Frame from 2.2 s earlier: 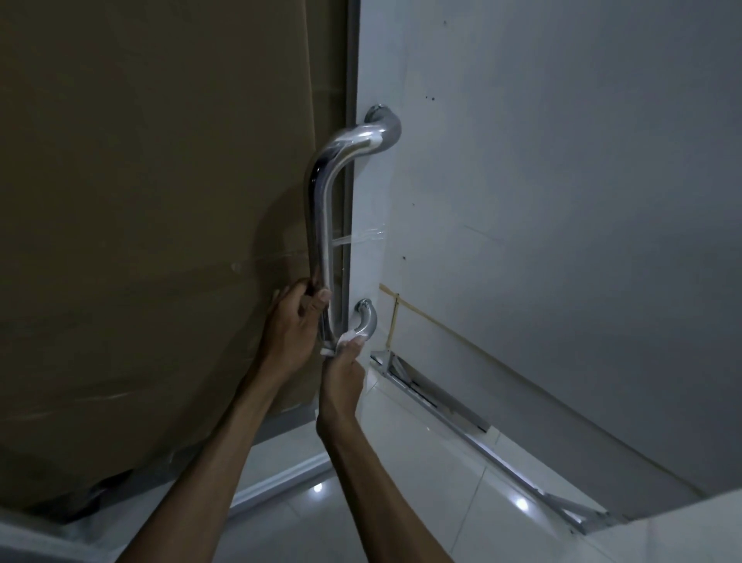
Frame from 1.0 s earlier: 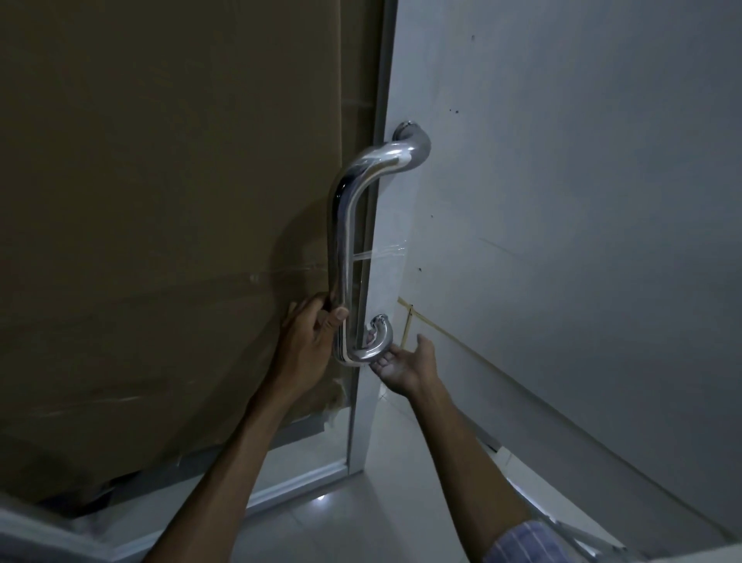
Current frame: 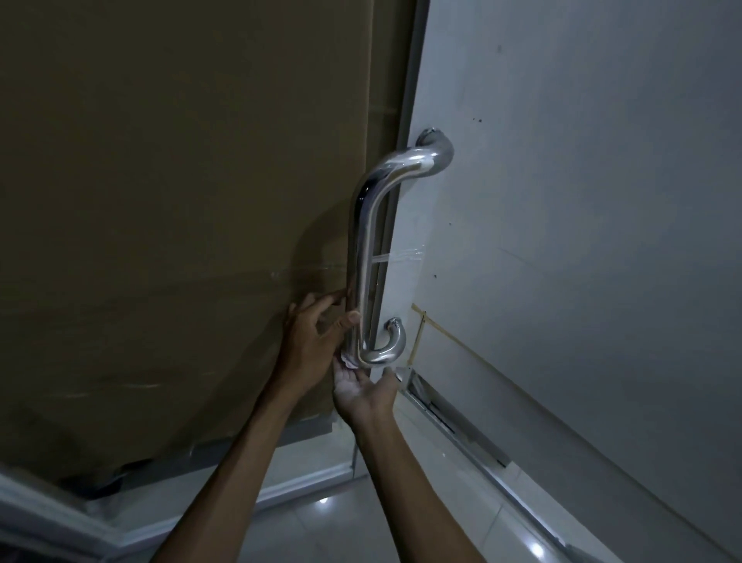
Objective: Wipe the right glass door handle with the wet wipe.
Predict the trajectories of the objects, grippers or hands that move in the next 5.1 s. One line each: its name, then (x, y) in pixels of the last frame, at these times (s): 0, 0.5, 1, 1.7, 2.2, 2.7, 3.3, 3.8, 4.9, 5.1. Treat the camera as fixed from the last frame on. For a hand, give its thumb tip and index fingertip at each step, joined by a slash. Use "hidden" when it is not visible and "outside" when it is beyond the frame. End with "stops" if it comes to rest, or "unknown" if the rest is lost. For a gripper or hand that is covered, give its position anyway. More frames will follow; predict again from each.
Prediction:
white wet wipe: (349, 361) (353, 357) (357, 351) (360, 317) (370, 200) (362, 180) (356, 295) (343, 296) (479, 141) (521, 174)
left hand: (357, 311)/(351, 301) (331, 353)/(337, 342) (352, 358)/(352, 368) (364, 321)/(360, 318) (374, 206)/(369, 221) (365, 184)/(367, 203) (358, 295)/(357, 280) (340, 304)/(347, 306) (452, 161)/(460, 135) (506, 177)/(505, 181)
right hand: (378, 351)/(348, 348) (385, 355)/(340, 350) (392, 358)/(336, 360) (433, 353)/(404, 352) (422, 347)/(397, 348) (407, 352)/(384, 353) (414, 363)/(396, 362) (411, 350)/(394, 346) (451, 313)/(436, 310) (520, 265)/(493, 267)

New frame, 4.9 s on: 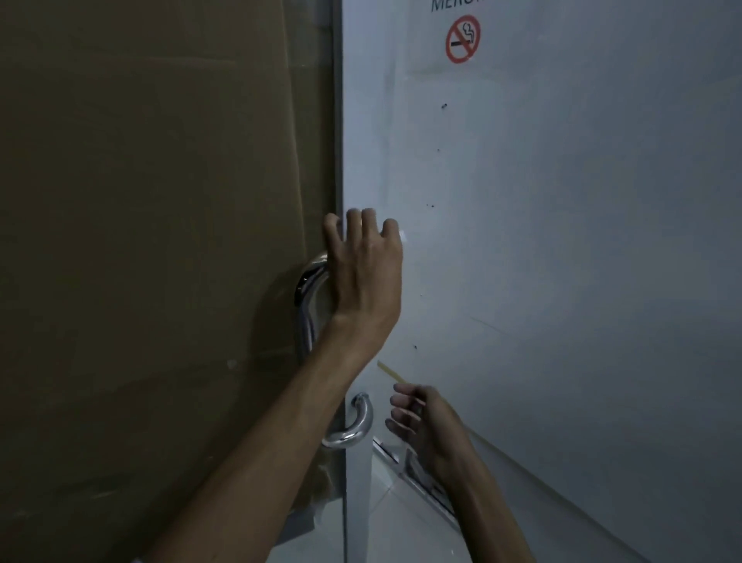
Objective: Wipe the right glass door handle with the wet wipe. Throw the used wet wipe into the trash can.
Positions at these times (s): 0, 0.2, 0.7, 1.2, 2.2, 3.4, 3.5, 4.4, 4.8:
white wet wipe: (401, 237) (447, 259) (495, 307) (433, 274) (315, 250) (190, 262) (183, 262) (151, 303) (182, 358)
left hand: (380, 255)/(385, 233) (434, 263)/(434, 266) (500, 305)/(492, 310) (415, 268)/(420, 268) (295, 247)/(290, 247) (178, 262)/(170, 266) (169, 263)/(161, 266) (140, 311)/(129, 314) (169, 367)/(168, 369)
right hand: (407, 393)/(393, 390) (466, 339)/(441, 343) (500, 303)/(492, 309) (438, 271)/(438, 271) (315, 248)/(314, 247) (190, 260)/(187, 261) (181, 261)/(179, 262) (149, 302)/(147, 303) (184, 357)/(180, 359)

